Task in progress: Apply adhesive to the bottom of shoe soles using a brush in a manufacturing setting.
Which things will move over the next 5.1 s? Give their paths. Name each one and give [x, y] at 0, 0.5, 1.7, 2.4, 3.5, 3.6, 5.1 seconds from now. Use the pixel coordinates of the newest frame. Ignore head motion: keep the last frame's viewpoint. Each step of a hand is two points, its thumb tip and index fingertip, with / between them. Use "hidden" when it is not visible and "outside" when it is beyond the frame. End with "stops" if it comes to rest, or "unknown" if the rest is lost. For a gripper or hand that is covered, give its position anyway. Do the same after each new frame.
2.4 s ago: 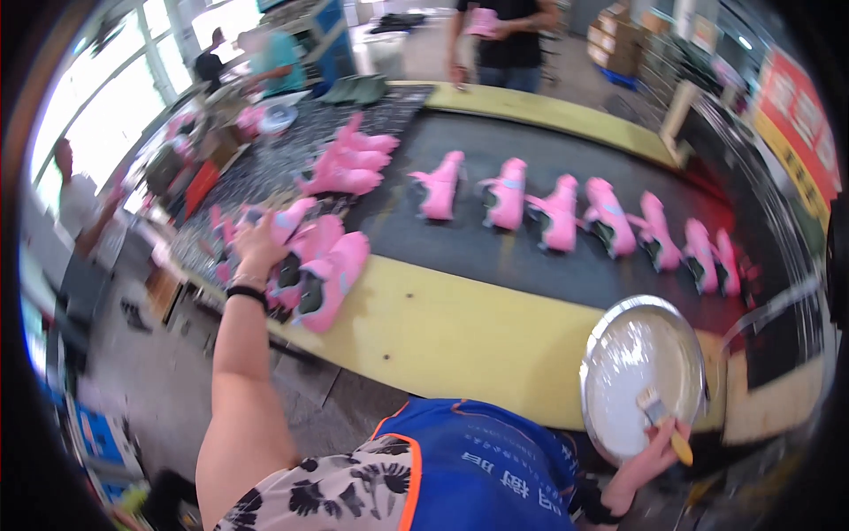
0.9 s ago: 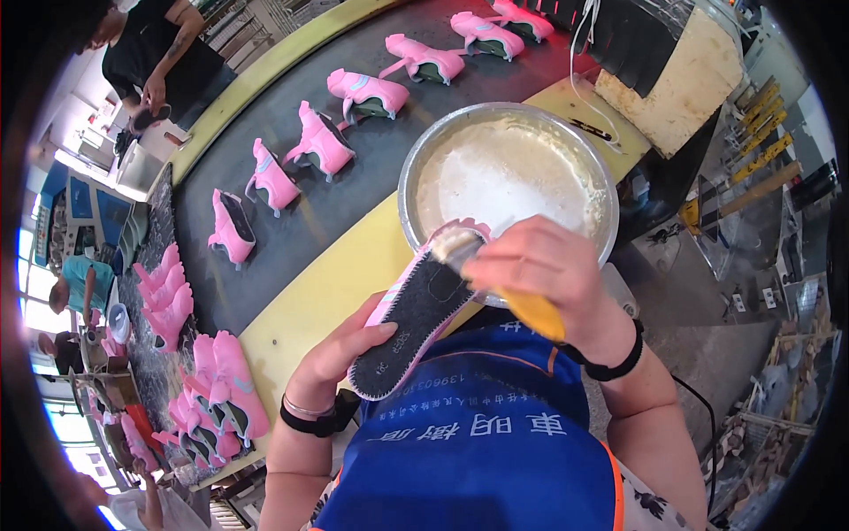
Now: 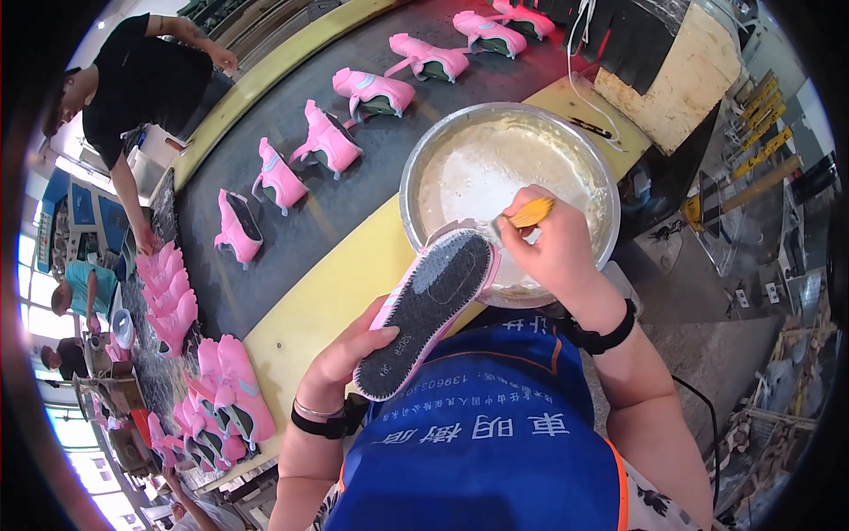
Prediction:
yellow-handled glue brush: [517, 219] [523, 225] [511, 308] [523, 269] [561, 239] [558, 239] [533, 255]
pink shoe with blue stripe: [427, 312] [435, 313] [435, 301] [434, 303] [248, 304] [241, 302] [223, 244]
left hand: [395, 331]/[419, 295] [408, 348]/[417, 300] [419, 341]/[407, 289] [419, 342]/[402, 287] [265, 315]/[279, 308] [253, 305]/[266, 302] [154, 313]/[158, 317]
right hand: [499, 223]/[511, 220] [499, 225]/[516, 232] [486, 305]/[505, 308] [503, 261]/[520, 266] [553, 236]/[557, 236] [551, 236]/[556, 236] [523, 248]/[529, 252]

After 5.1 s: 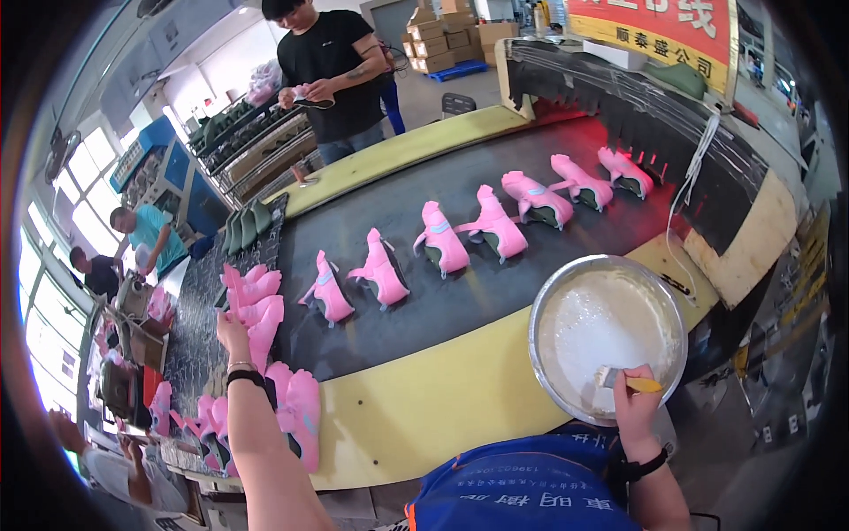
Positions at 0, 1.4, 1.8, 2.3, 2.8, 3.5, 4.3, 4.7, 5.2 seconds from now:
yellow-handled glue brush: [627, 381] [640, 357] [631, 365] [593, 372] [607, 353] [603, 363] [569, 435] [603, 356] [597, 418]
pink shoe with dark sole: [261, 328] [474, 400] [540, 411] [533, 411] [537, 409] [526, 417] [522, 420] [519, 422] [507, 421]
left hand: [233, 310]/[235, 315] [434, 436]/[443, 411] [492, 424]/[509, 405] [488, 420]/[507, 403] [488, 419]/[509, 399] [486, 443]/[482, 409] [481, 444]/[482, 414] [477, 445]/[481, 415] [468, 460]/[473, 435]
right hand: [621, 374]/[625, 379] [625, 359]/[633, 354] [622, 366]/[630, 357] [588, 379]/[584, 375] [590, 357]/[598, 352] [591, 362]/[601, 368] [556, 428]/[571, 433] [587, 355]/[597, 360] [588, 411]/[596, 417]

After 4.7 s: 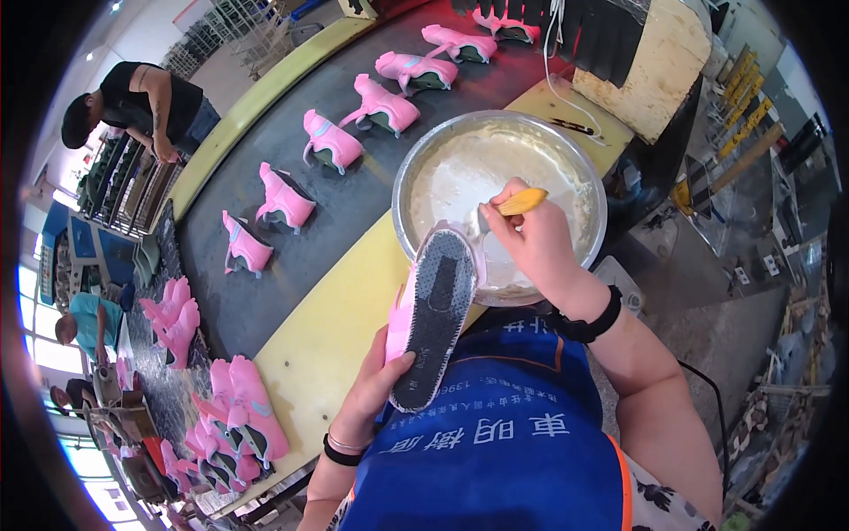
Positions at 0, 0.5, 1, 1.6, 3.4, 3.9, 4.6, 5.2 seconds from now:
yellow-handled glue brush: [505, 210] [528, 283] [542, 248] [546, 246] [508, 242] [512, 226] [457, 300] [454, 273]
pink shoe with dark sole: [432, 316] [417, 319] [258, 338] [210, 285] [221, 275] stops
pink shoe with blue stripe: [259, 406] [259, 406] [259, 406] [259, 406] [318, 337] [349, 330] [408, 323] [399, 322]
left hand: [411, 356]/[409, 322] [411, 377]/[411, 347] [274, 385]/[294, 361] [245, 299]/[224, 288] [320, 360]/[269, 339] [322, 382]/[327, 332] [374, 357]/[391, 304] [366, 351]/[388, 303]
right hand: [485, 214]/[500, 216] [514, 278]/[527, 283] [531, 242]/[538, 248] [536, 239]/[542, 245] [497, 243]/[509, 237] [496, 226]/[509, 218] [459, 303]/[442, 300] [448, 270]/[439, 259]

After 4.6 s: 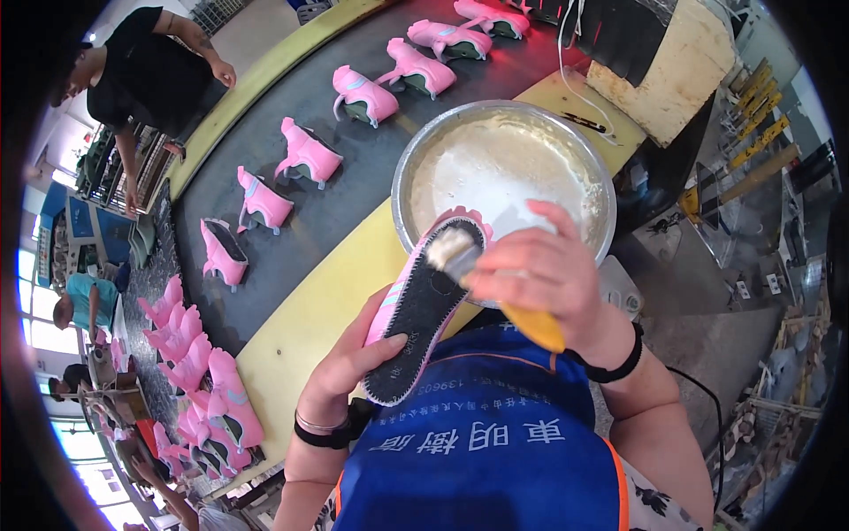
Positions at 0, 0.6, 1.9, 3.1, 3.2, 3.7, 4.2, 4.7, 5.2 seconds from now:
yellow-handled glue brush: [496, 288] [492, 259] [544, 259] [503, 204] [502, 211] [541, 246] [521, 263] [525, 260] [528, 254]
pink shoe with blue stripe: [424, 305] [415, 304] [431, 311] [412, 325] [411, 325] [390, 324] [257, 338] [195, 276] [211, 273]
pink shoe with dark sole: [178, 336] [178, 336] [178, 336] [178, 336] [178, 336] [178, 336] [178, 336] [178, 336] [168, 353]
left hand: [400, 345]/[413, 287] [391, 338]/[410, 285] [426, 361]/[406, 294] [399, 379]/[387, 313] [397, 381]/[383, 314] [369, 398]/[374, 352] [246, 380]/[264, 363] [212, 289]/[188, 294] [175, 318]/[159, 327]
right hand: [497, 291]/[482, 287] [486, 255]/[479, 243] [519, 254]/[536, 264] [474, 205]/[494, 208] [470, 210]/[488, 210] [519, 237]/[531, 244] [509, 258]/[517, 261] [517, 255]/[523, 258] [518, 247]/[528, 252]

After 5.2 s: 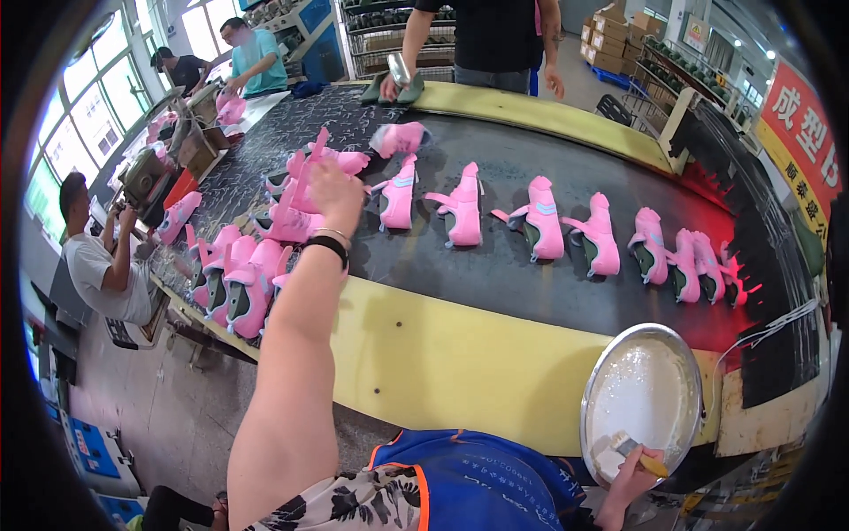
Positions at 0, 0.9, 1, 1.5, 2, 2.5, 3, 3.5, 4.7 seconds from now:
yellow-handled glue brush: [639, 455] [631, 456] [629, 456] [648, 450] [656, 438] [656, 450] [648, 417] [603, 478] [631, 407]
pink shoe with dark sole: [309, 190] [433, 266] [468, 314] [452, 354] [477, 367] [571, 424] [569, 421] [566, 417] [541, 406]
left hand: [349, 181]/[327, 164] [385, 247]/[384, 263] [405, 273]/[403, 288] [413, 327]/[400, 304] [449, 399]/[444, 353] [544, 430]/[557, 386] [539, 424]/[556, 387] [537, 420]/[553, 390] [511, 402]/[534, 379]
right hand: [639, 447]/[639, 454] [630, 449]/[632, 455] [627, 451]/[629, 456] [645, 440]/[647, 444] [645, 433]/[653, 432] [651, 445]/[660, 441] [642, 420]/[643, 417] [598, 475]/[607, 464] [626, 402]/[633, 404]

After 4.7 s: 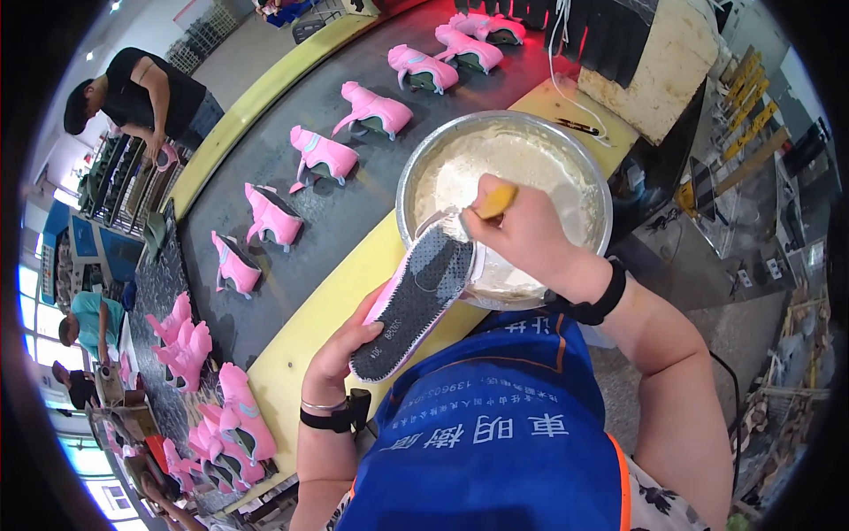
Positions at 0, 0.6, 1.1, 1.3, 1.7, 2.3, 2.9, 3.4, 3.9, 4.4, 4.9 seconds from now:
yellow-handled glue brush: [482, 211] [511, 197] [509, 313] [539, 274] [538, 251] [535, 254] [538, 254] [528, 265] [519, 246] [522, 235] [518, 246]
pink shoe with dark sole: [417, 297] [416, 305] [420, 311] [419, 315] [260, 343] [206, 293] [210, 300] stops
pink shoe with dark sole: [188, 356] [188, 356] [188, 356] [188, 356] [188, 356] [188, 356] [191, 358] [204, 358] [312, 343] [308, 350] [376, 331]
left hand: [379, 327]/[399, 282] [386, 347]/[391, 290] [403, 361]/[387, 307] [405, 371]/[397, 316] [259, 381]/[278, 357] [228, 303]/[199, 297] [181, 366]/[174, 367] [176, 327]/[184, 339] [261, 349]/[273, 349] [325, 386]/[288, 355] [352, 371]/[363, 324]
right hand: [468, 214]/[483, 206] [492, 200]/[510, 202] [498, 302]/[513, 307] [519, 267]/[530, 273] [531, 245]/[539, 251] [530, 251]/[538, 251] [526, 250]/[532, 254] [516, 261]/[526, 263] [506, 246]/[514, 246] [499, 243]/[506, 234] [512, 246]/[516, 234]

